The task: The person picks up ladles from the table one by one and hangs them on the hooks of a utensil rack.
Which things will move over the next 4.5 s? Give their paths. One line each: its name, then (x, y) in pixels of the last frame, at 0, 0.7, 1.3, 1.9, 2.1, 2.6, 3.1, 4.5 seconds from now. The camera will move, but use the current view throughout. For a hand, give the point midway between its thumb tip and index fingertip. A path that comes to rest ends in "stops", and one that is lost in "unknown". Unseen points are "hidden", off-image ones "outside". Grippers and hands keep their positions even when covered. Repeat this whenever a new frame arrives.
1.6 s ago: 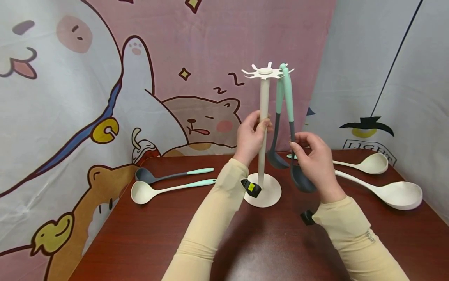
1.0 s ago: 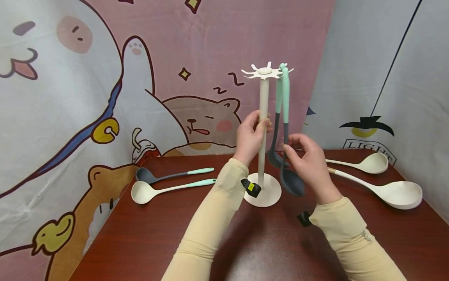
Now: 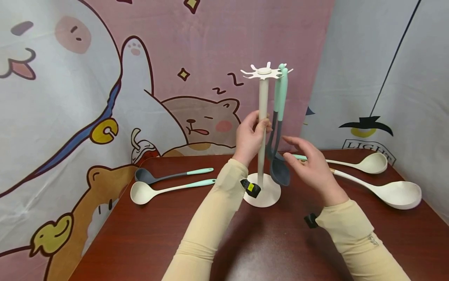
white ladle with wooden handle: (363, 183) (363, 183) (363, 183) (363, 183) (363, 183) (363, 183) (363, 183) (353, 178)
right hand: (287, 146) (295, 154) (302, 164) (312, 168) (315, 168) (324, 170) (331, 172) (348, 177)

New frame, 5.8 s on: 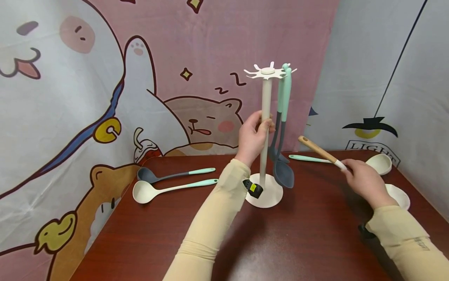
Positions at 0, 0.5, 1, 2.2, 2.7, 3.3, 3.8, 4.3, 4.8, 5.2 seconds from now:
white ladle with wooden handle: (349, 172) (342, 166) (334, 154) (325, 138) (319, 134) (308, 134) (301, 137) (296, 139) (293, 139) (290, 139)
right hand: (346, 168) (341, 163) (335, 155) (322, 142) (314, 140) (303, 140) (298, 142) (294, 144) (290, 144) (287, 146)

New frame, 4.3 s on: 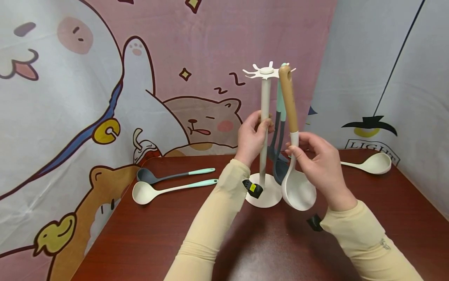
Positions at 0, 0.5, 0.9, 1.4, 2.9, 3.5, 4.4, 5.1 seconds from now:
white ladle with wooden handle: (295, 139) (292, 140) (288, 140) (285, 142) (292, 125) stops
right hand: (293, 144) (289, 144) (286, 146) (283, 148) (312, 148) (328, 150) (331, 149) (332, 149)

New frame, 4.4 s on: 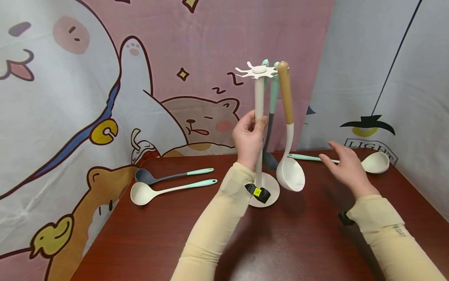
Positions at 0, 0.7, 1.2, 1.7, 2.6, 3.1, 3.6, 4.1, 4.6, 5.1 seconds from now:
right hand: (329, 149) (330, 149) (332, 151) (330, 156) (332, 163) (334, 166) (339, 168) (339, 163) (336, 157) (343, 154)

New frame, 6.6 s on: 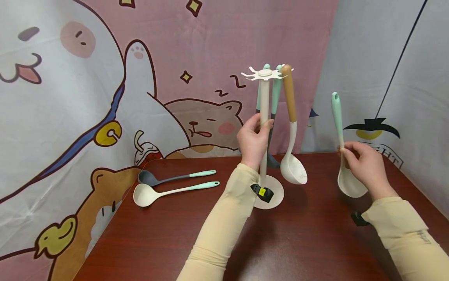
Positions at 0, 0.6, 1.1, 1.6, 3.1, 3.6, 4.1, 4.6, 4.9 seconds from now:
cream ladle with mint handle: (342, 144) (335, 138) (327, 133) (320, 130) (297, 136) (293, 137) (292, 139) (287, 142) (285, 141)
right hand: (345, 148) (336, 144) (326, 141) (320, 140) (297, 145) (294, 147) (292, 149) (287, 150) (285, 150)

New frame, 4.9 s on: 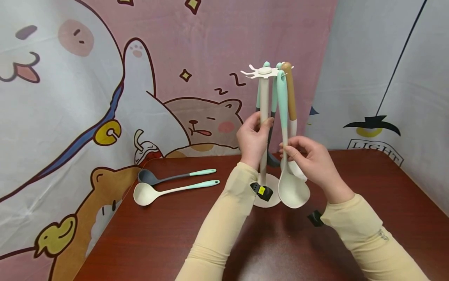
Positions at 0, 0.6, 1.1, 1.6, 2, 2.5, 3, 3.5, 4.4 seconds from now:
left hand: (275, 116) (274, 116) (274, 116) (274, 116) (274, 117) (274, 117) (274, 116) (274, 119) (262, 141)
right hand: (285, 149) (298, 130) (306, 99) (301, 71) (293, 63) (286, 63) stops

